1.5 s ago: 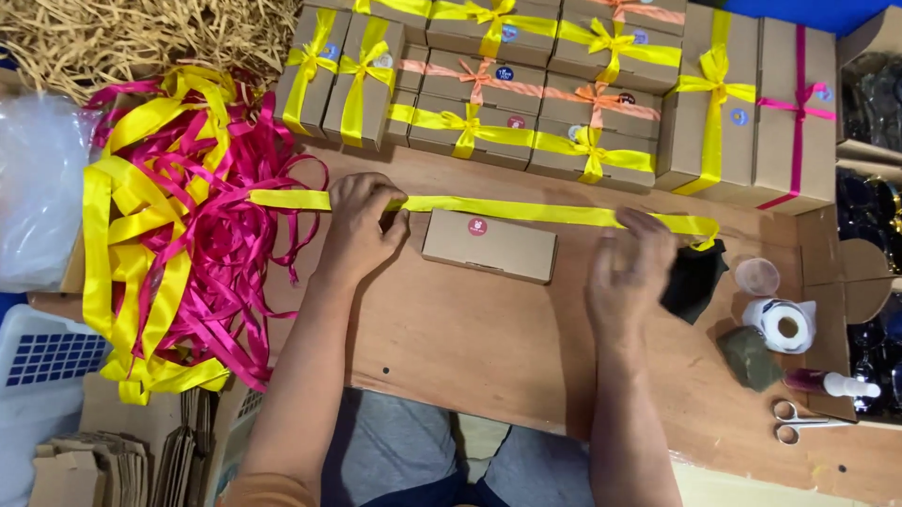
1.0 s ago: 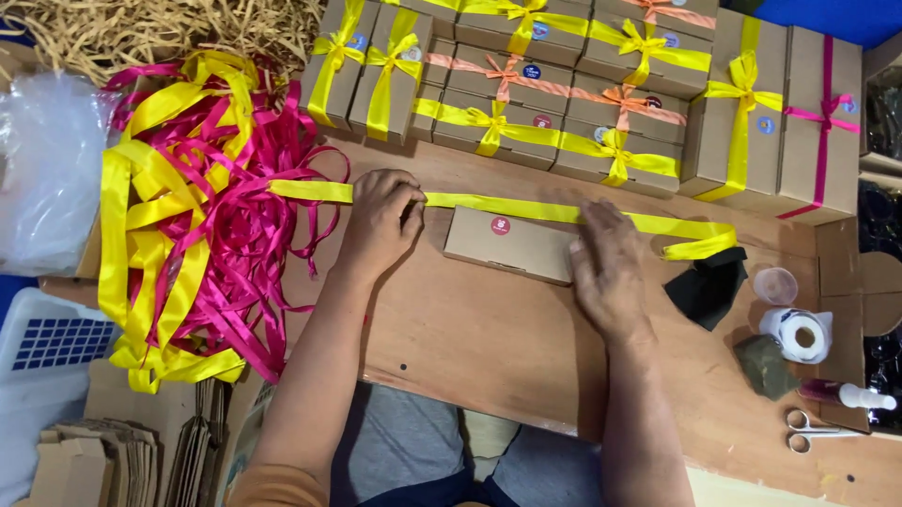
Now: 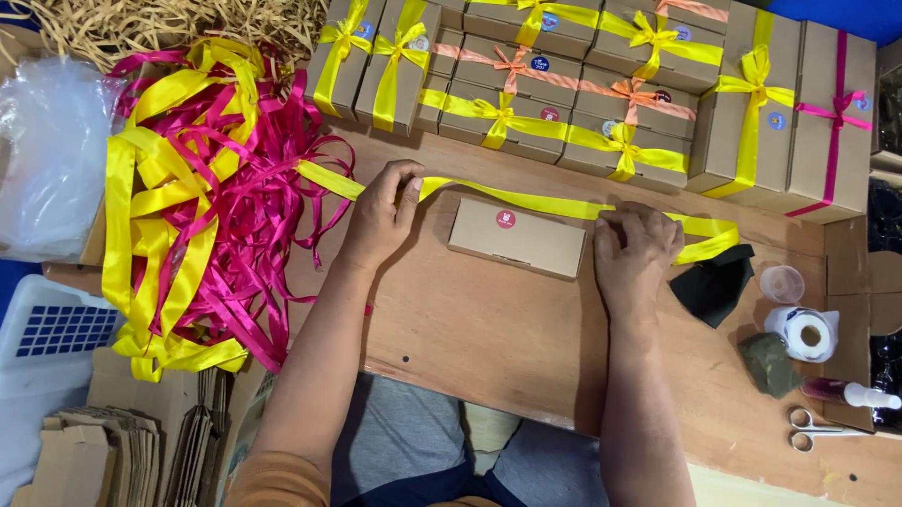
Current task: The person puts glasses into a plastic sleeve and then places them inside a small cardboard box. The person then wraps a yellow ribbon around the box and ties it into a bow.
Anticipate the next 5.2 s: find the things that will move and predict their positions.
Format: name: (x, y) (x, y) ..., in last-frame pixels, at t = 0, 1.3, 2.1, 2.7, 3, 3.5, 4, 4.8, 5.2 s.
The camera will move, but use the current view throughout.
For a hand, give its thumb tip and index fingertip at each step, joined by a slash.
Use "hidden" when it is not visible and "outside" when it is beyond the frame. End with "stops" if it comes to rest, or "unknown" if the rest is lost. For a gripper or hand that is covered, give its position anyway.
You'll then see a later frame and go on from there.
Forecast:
small cardboard box with red sticker: (516, 238) (516, 238) (518, 238) (521, 200) (527, 198) (527, 198) (527, 201) (529, 222) (518, 233)
yellow satin ribbon: (524, 200) (528, 199) (532, 197) (652, 216) (610, 210) (608, 210) (607, 228) (608, 230) (643, 238)
left hand: (416, 180)/(422, 168) (404, 183)/(412, 178) (411, 175)/(422, 167) (432, 183)/(436, 172) (460, 203)/(451, 171) (466, 210)/(460, 171) (461, 210)/(464, 180) (471, 225)/(478, 194) (442, 193)/(445, 172)
right hand: (601, 224)/(606, 218) (621, 230)/(631, 225) (541, 279)/(557, 218) (552, 240)/(589, 182) (625, 223)/(634, 196) (603, 223)/(622, 217) (595, 220)/(602, 221) (591, 227)/(607, 217) (545, 276)/(564, 220)

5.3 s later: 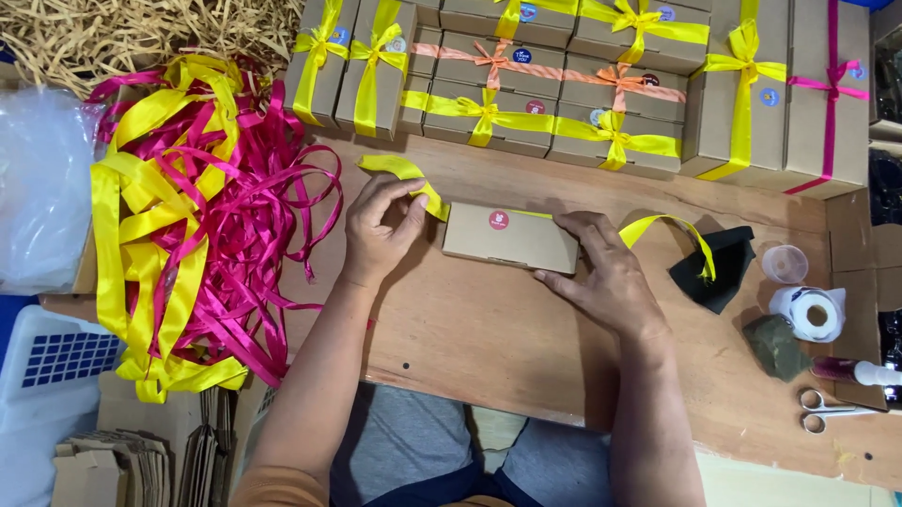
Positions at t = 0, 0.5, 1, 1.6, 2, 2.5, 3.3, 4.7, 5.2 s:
yellow satin ribbon: (634, 230) (630, 231) (585, 228) (594, 250) (590, 248) (632, 228) (581, 247) (594, 243) (596, 244)
left hand: (425, 196)/(424, 178) (423, 204)/(434, 190) (479, 262)/(464, 185) (478, 266)/(461, 198) (479, 263)/(465, 196) (430, 201)/(422, 176) (446, 215)/(456, 184) (480, 242)/(469, 221) (485, 244)/(477, 227)
right hand: (544, 278)/(557, 219) (542, 274)/(558, 216) (599, 233)/(596, 218) (618, 246)/(614, 223) (603, 245)/(632, 195) (533, 272)/(545, 217) (562, 262)/(587, 245) (577, 241)/(588, 236) (577, 239)/(583, 239)

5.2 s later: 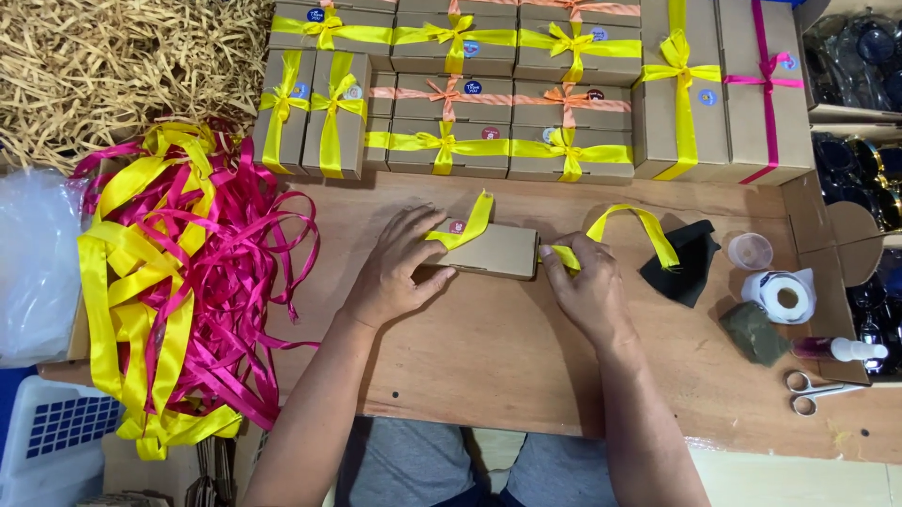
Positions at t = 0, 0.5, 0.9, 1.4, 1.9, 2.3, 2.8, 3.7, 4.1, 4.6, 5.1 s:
small cardboard box with red sticker: (476, 249) (480, 250) (482, 252) (479, 252) (474, 251) (477, 252) (470, 252) (476, 252) (488, 254) (496, 256) (500, 298)
yellow satin ribbon: (561, 255) (557, 252) (565, 252) (573, 262) (599, 286) (599, 286) (601, 286) (603, 284) (607, 287) (563, 261) (581, 293)
left hand: (455, 268)/(444, 252) (454, 272)/(449, 251) (455, 278)/(450, 252) (456, 278)/(450, 252) (456, 278)/(450, 249) (459, 280)/(451, 242) (445, 276)/(424, 230) (454, 268)/(444, 241) (478, 253)/(476, 251) (481, 257)/(480, 254) (495, 324)/(490, 297)
right hand: (545, 252)/(552, 251) (570, 248)/(575, 250) (595, 247)/(601, 250) (554, 245)/(567, 241) (484, 250)/(489, 247) (489, 251)/(494, 250) (490, 251)/(494, 251) (493, 252)/(498, 251) (496, 253)/(500, 252) (572, 272)/(580, 270) (606, 294)/(602, 292)

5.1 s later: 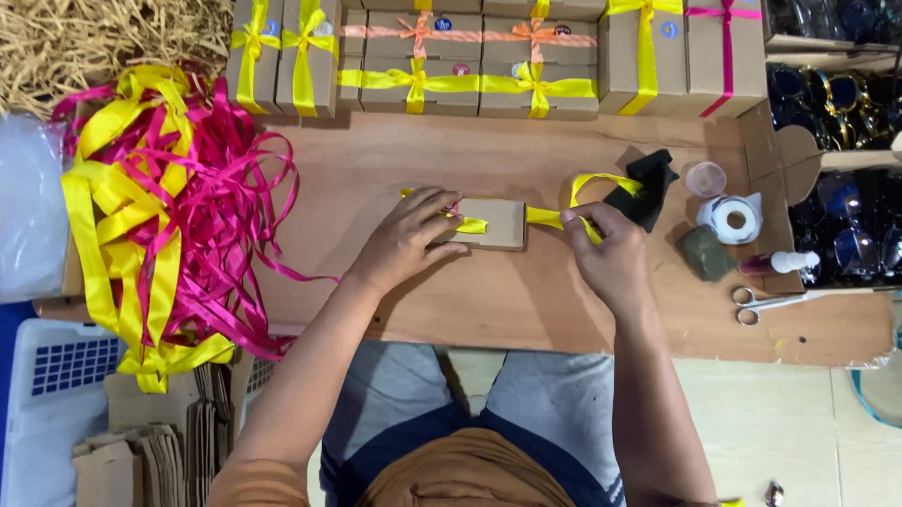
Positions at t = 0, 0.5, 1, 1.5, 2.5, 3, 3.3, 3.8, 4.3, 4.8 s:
small cardboard box with red sticker: (469, 224) (473, 237) (473, 232) (468, 234) (453, 200) (450, 199) (453, 201) (465, 199) (472, 217) (470, 218)
yellow satin ribbon: (544, 217) (548, 229) (541, 225) (469, 203) (523, 216) (439, 204) (443, 202) (536, 216) (539, 217) (469, 215)
left hand: (466, 248)/(459, 223) (468, 244)/(465, 240) (471, 263)/(465, 235) (406, 227)/(417, 207) (392, 194)/(393, 187) (419, 203)/(424, 192) (440, 214)/(440, 188) (448, 224)/(452, 203) (450, 240)/(458, 220) (458, 247)/(458, 222)
right hand: (568, 217)/(564, 217) (575, 228)/(571, 229) (560, 230)/(558, 218) (503, 266)/(499, 206) (504, 223)/(519, 171) (457, 201)/(463, 196) (462, 199)/(470, 198) (541, 230)/(549, 210) (560, 210)/(552, 199) (482, 238)/(483, 218)

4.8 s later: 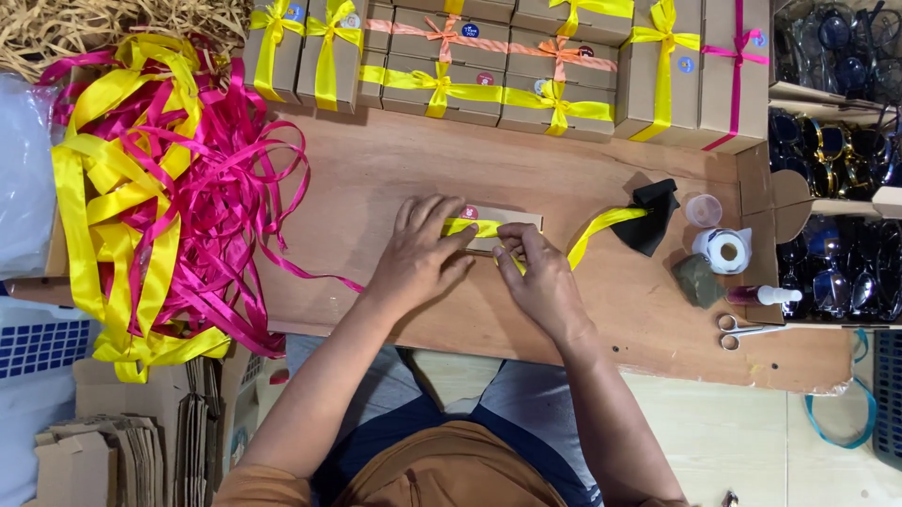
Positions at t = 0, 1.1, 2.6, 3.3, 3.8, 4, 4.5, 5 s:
yellow satin ribbon: (488, 228) (489, 238) (473, 244) (478, 243) (481, 241) (481, 241) (487, 243) (458, 235)
left hand: (472, 258)/(475, 234) (478, 249)/(478, 234) (455, 254)/(459, 242) (462, 253)/(467, 239) (461, 256)/(463, 224) (460, 256)/(464, 227) (470, 258)/(482, 247) (442, 227)/(441, 218)
right hand: (499, 252)/(501, 233) (493, 236)/(500, 223) (497, 234)/(505, 232) (504, 234)/(511, 231) stops

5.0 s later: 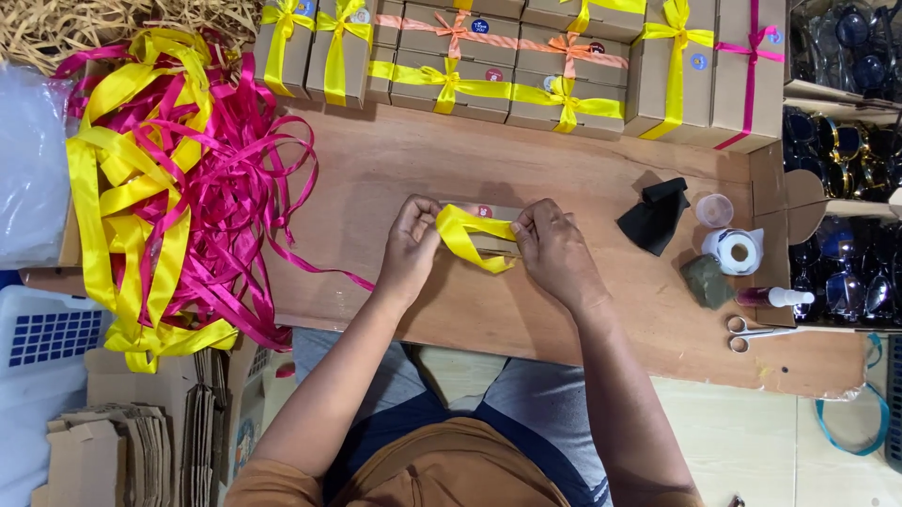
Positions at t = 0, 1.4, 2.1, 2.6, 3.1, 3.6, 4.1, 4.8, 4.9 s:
small cardboard box with red sticker: (490, 230) (498, 228) (515, 232) (513, 230) (511, 229) (506, 229) (507, 229) (517, 229) (518, 230)
yellow satin ribbon: (465, 231) (472, 208) (510, 195) (510, 199) (511, 197) (510, 200) (510, 205) (517, 207) (519, 210)
left hand: (449, 223)/(448, 213) (437, 143)/(446, 149) (525, 134)/(531, 135) (516, 144)/(530, 122) (499, 250)/(503, 238) (502, 248)/(505, 242) (498, 253)/(503, 244) (500, 252)/(509, 240) (500, 251)/(509, 239)
right hand: (517, 228)/(522, 226) (504, 251)/(516, 254) (496, 258)/(502, 262) (494, 256)/(503, 261) (497, 256)/(507, 258) (537, 202)/(545, 179) (524, 194)/(516, 181) (540, 195)/(544, 184) (543, 189)/(547, 187)

